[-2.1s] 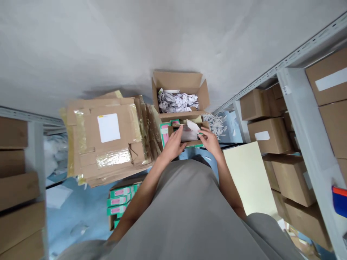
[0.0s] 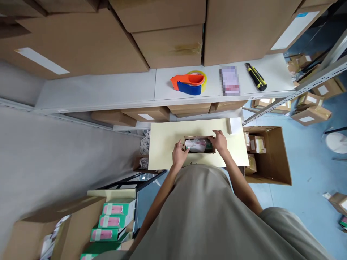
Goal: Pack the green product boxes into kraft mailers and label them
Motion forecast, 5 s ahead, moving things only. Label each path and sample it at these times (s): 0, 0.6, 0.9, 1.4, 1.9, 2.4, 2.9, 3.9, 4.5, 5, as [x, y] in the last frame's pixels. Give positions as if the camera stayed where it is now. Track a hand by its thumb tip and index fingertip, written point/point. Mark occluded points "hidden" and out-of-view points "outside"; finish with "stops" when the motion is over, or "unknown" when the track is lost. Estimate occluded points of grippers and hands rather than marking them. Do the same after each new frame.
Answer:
orange and blue tape dispenser: [189, 83] [189, 83] [189, 83] [189, 83] [189, 83] [189, 86] [196, 143] [197, 155] [204, 157] [201, 146]
left hand: [187, 148]/[182, 140] [191, 150]/[187, 143] [189, 148]/[190, 146] [189, 146]/[190, 145] [188, 130]/[190, 127] [184, 117]/[185, 113] [197, 154]/[196, 153] [189, 149]/[191, 149] [185, 150]/[186, 150] [182, 144]/[181, 146]
right hand: [210, 137]/[212, 132] [209, 144]/[208, 144] [209, 146]/[207, 144] [209, 145]/[206, 142] [202, 122]/[200, 118] [190, 94]/[191, 88] [194, 150]/[196, 149] [199, 162]/[203, 159] [204, 162]/[211, 160] [199, 152]/[209, 150]

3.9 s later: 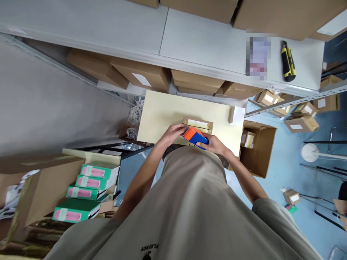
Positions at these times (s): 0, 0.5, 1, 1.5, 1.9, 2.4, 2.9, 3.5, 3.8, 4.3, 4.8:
small kraft mailer box: [198, 127] [198, 127] [198, 127] [198, 127] [198, 127] [198, 127] [198, 127] [197, 128] [197, 127] [194, 121] [193, 122]
orange and blue tape dispenser: [196, 136] [202, 139] [202, 127] [203, 127] [208, 128] [231, 137] [228, 133] [225, 134] stops
left hand: [189, 128]/[189, 128] [183, 129]/[182, 129] [179, 122]/[177, 123] unknown
right hand: [196, 143]/[200, 141] [201, 145]/[208, 144] [198, 133]/[208, 134] [197, 133]/[206, 133] [202, 134]/[210, 135] [220, 141]/[230, 142] [219, 135]/[223, 134] [219, 133]/[222, 133] [201, 129]/[207, 132] [207, 130]/[205, 127] [217, 139]/[220, 136]

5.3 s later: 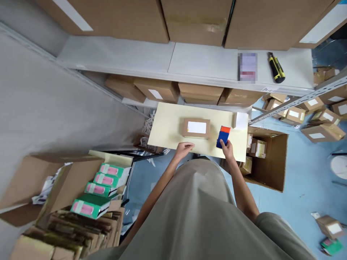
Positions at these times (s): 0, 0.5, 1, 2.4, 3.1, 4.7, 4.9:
orange and blue tape dispenser: [223, 137] [204, 163] [218, 193] [222, 143] [218, 141] [208, 136] [201, 138]
left hand: [194, 146]/[195, 146] [201, 168]/[201, 165] [207, 190]/[206, 183] [197, 140]/[197, 139] unknown
right hand: [220, 139]/[220, 141] [202, 165]/[201, 163] [220, 198]/[221, 186] [222, 148]/[225, 143] [216, 147]/[219, 145] [210, 140]/[206, 137] [200, 142]/[195, 141]

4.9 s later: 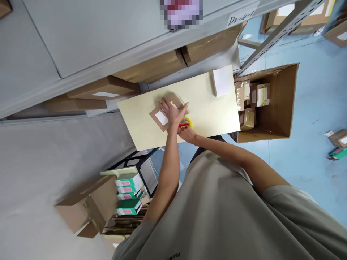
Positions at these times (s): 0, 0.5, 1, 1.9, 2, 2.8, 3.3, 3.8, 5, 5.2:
small kraft mailer box: [167, 112] [168, 111] [165, 112] [168, 115] [167, 115] [162, 124] [162, 124] [164, 117] [194, 128] [193, 125]
orange and blue tape dispenser: [182, 126] [211, 122] [193, 119] [203, 102] [205, 100] [74, 1] [88, 3] stops
left hand: [184, 105]/[167, 95] [185, 110]/[168, 95] [184, 121]/[180, 104] [183, 127]/[184, 112] [184, 127]/[184, 111] [107, 50]/[64, 12] outside [164, 116]/[155, 109] unknown
right hand: [183, 131]/[179, 130] [212, 128]/[210, 124] [196, 124]/[193, 121] unknown

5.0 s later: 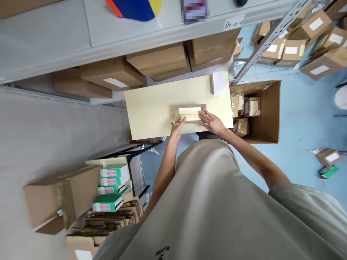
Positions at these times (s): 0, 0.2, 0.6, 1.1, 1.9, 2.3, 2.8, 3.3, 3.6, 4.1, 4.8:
small kraft mailer box: [190, 114] [190, 113] [194, 105] [193, 109] stops
white shipping label: hidden hidden hidden [219, 80] [219, 78] [218, 71] [218, 69] [235, 54] [207, 77] [184, 94] [155, 112]
right hand: [202, 122]/[197, 114] [200, 113]/[203, 113] [208, 116]/[206, 110] [218, 97]/[215, 93] [216, 93]/[214, 86] [219, 55]/[220, 59] [215, 50]/[217, 50] [242, 39]/[240, 49] [214, 61]/[216, 74] [196, 82]/[202, 91] [162, 112]/[167, 114]

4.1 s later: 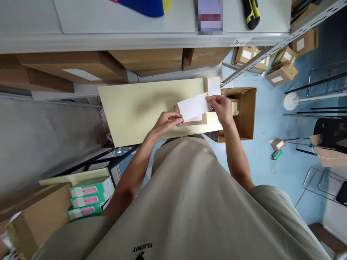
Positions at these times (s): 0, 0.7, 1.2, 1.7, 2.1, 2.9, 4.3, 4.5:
white shipping label: [194, 106] [165, 125] [161, 134] [180, 129] [189, 121] [199, 114] [191, 114] [191, 114]
label backing paper: hidden hidden [157, 130] [49, 119] hidden hidden hidden hidden
left hand: [184, 120]/[183, 122] [169, 132]/[169, 134] [160, 137]/[160, 136] [68, 124]/[66, 127] [124, 115]/[121, 116] [194, 118]/[188, 122] [181, 115]/[180, 118] [180, 116]/[180, 119]
right hand: [205, 95]/[207, 102] [174, 125]/[176, 126] [167, 133]/[169, 135] [185, 128]/[189, 131] [196, 123]/[198, 126] [214, 112]/[212, 117] [200, 112]/[202, 118] [199, 113]/[201, 117]

